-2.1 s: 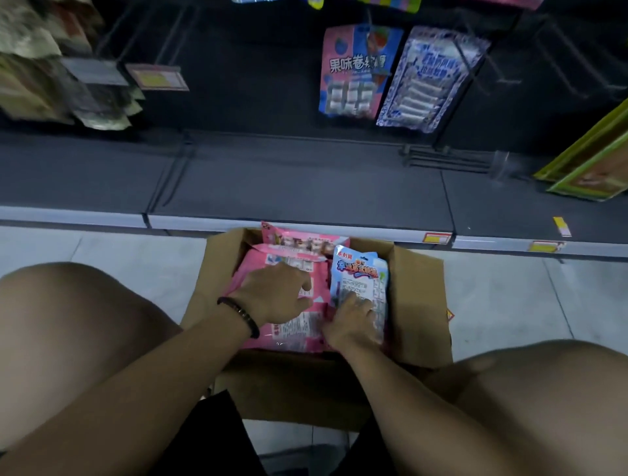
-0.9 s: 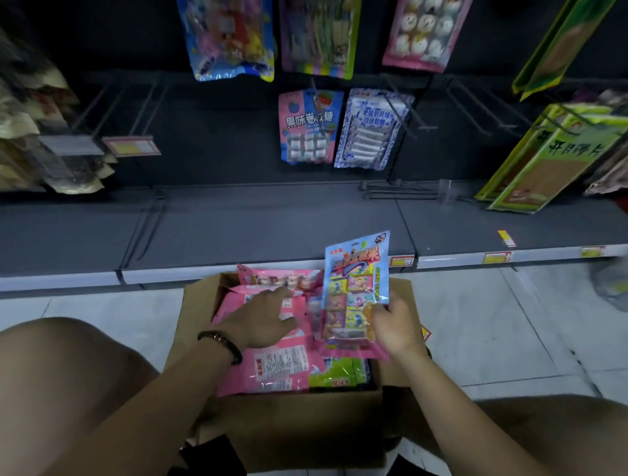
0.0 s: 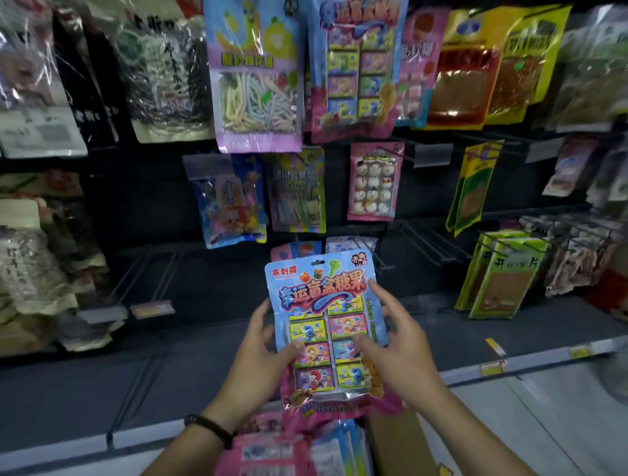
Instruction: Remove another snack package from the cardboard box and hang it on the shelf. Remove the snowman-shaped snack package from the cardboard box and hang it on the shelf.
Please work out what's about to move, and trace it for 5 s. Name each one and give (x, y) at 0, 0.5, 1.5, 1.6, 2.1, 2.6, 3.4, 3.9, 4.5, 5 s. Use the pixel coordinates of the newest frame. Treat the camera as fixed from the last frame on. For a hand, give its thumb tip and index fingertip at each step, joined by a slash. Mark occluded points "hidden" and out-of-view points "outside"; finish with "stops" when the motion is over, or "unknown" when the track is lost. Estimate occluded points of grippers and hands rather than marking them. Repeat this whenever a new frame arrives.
blue and pink cartoon candy package: (329, 334) (352, 152) (362, 68) (361, 68) (360, 59) stops
pink snowman marshmallow package: hidden hidden hidden hidden hidden (272, 418) (283, 416) (255, 399) (283, 354) (330, 265)
left hand: (302, 342)/(285, 300) (332, 163)/(317, 74) (346, 78)/outside (345, 78)/outside (298, 242)/(304, 218) (235, 467)/(239, 446) (233, 464)/(230, 459) (218, 423)/(230, 413) (254, 372)/(260, 357) (315, 280)/(316, 261)
right hand: (358, 335)/(368, 282) (368, 158)/(396, 63) (374, 61)/outside (375, 60)/outside (346, 175)/(351, 148) (296, 430)/(298, 419) (287, 431)/(280, 421) (290, 411)/(287, 404) (311, 367)/(303, 363) (360, 270)/(372, 226)

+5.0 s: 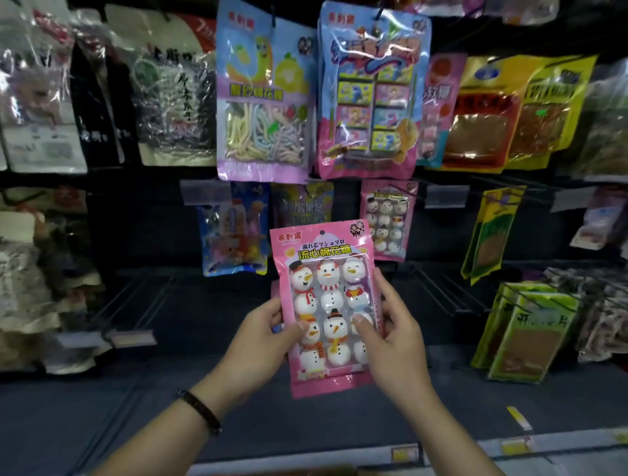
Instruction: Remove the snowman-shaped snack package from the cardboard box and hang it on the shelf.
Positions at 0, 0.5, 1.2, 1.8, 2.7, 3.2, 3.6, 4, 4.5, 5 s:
pink snowman marshmallow package: (329, 306) (404, 282) (426, 261) (411, 252) (414, 230) stops
pink snowman marshmallow package: hidden hidden hidden hidden (267, 463) outside outside (233, 468) (240, 403) (263, 409)
left hand: (305, 325)/(309, 303) (395, 274)/(401, 225) (421, 256)/(423, 204) (399, 247)/(402, 199) (263, 400)/(268, 394) outside outside outside (233, 422)/(220, 420) (242, 410)/(249, 398)
right hand: (357, 318)/(374, 269) (430, 285)/(451, 253) (454, 265)/(477, 233) (445, 261)/(474, 238) (336, 369)/(332, 363) outside outside/(264, 471) (278, 468)/(268, 459) (274, 400)/(275, 401) (292, 396)/(294, 361)

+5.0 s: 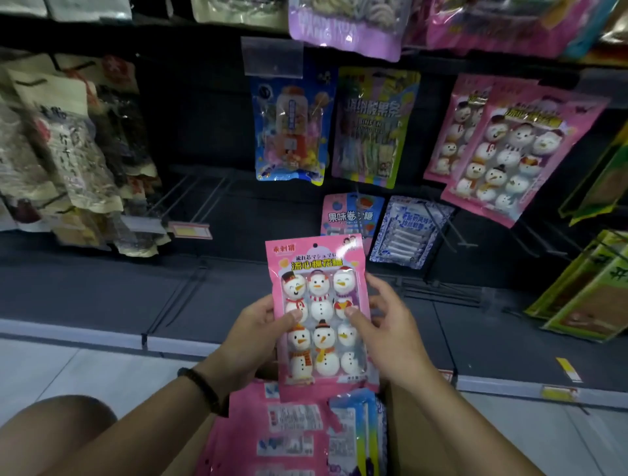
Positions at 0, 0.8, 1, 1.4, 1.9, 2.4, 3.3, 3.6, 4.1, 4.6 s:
pink snowman marshmallow package: (322, 316) (477, 231) (510, 214) (530, 194) (518, 181) (503, 170) (509, 165) stops
pink snowman marshmallow package: (285, 414) (285, 414) (285, 414) (285, 414) (285, 414) (285, 414) (285, 414) (285, 414) (272, 409) (285, 375)
left hand: (297, 313)/(303, 304) (473, 216)/(485, 142) (506, 196)/(539, 118) (528, 176)/(570, 97) (537, 156)/(566, 78) (505, 155)/(535, 90) (268, 352)/(275, 355) (248, 391)/(253, 379) (248, 392)/(252, 368) (249, 383)/(251, 369)
right hand: (349, 309)/(354, 277) (528, 221)/(569, 180) (565, 202)/(606, 168) (579, 187)/outside (578, 172)/(621, 138) (533, 191)/(556, 161) (342, 338)/(338, 333) (296, 403)/(296, 386) (296, 444)/(288, 384) (319, 404)/(306, 374)

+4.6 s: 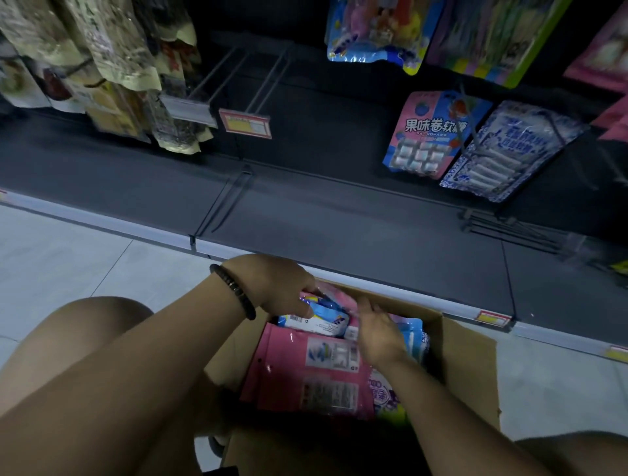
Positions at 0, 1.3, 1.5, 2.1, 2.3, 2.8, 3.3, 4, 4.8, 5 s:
pink snowman marshmallow package: (339, 300) (469, 213) (532, 178) outside outside outside outside outside stops
pink snowman marshmallow package: (316, 375) (316, 375) (316, 375) (316, 375) (316, 375) (316, 375) (316, 375) (316, 375) (316, 375) (323, 386)
left hand: (312, 311)/(310, 295) (474, 200)/(479, 194) (562, 152)/(567, 145) outside outside outside outside (484, 226)/(478, 221) (288, 349)/(284, 326) (289, 347)/(284, 327)
right hand: (371, 332)/(359, 302) (565, 224)/(546, 214) outside outside outside outside outside (578, 185)/(594, 135) (320, 382)/(325, 330) (331, 377)/(330, 333)

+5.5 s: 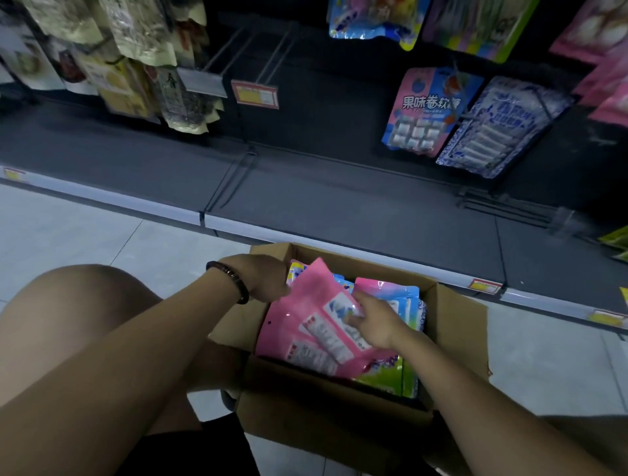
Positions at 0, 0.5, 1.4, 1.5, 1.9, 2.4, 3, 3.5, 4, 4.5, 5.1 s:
pink snowman marshmallow package: (329, 319) (338, 252) (400, 173) (433, 153) (578, 93) outside outside outside outside outside outside
left hand: (289, 285)/(269, 294) (351, 235)/(353, 242) (388, 162)/(367, 105) (429, 143)/(407, 29) (587, 85)/outside outside outside outside outside outside (468, 171)/(463, 167)
right hand: (343, 315)/(341, 304) (335, 271)/(335, 254) (450, 178)/(483, 122) (481, 161)/(530, 93) outside outside outside outside outside outside (565, 159)/(593, 113)

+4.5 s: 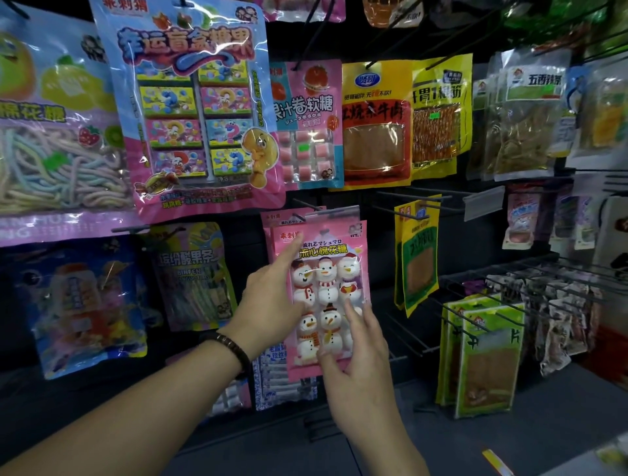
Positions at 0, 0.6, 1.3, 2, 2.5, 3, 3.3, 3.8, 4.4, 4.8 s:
pink snowman marshmallow package: (323, 297) (340, 304) (340, 304) (340, 304) (340, 304) (340, 304) (340, 304) (340, 304) hidden hidden
pink snowman marshmallow package: hidden hidden outside outside outside outside outside (319, 325) (324, 300) (315, 297)
left hand: (304, 302)/(300, 228) outside outside outside outside outside/(35, 448) (212, 384)/(206, 318) (312, 301)/(306, 240) (306, 282)/(298, 228) (275, 310)/(275, 269)
right hand: (321, 344)/(342, 288) (233, 470)/(242, 405) outside outside outside outside/(172, 431) (266, 394)/(279, 323) (357, 311)/(376, 266) (348, 299)/(369, 259) (322, 336)/(344, 290)

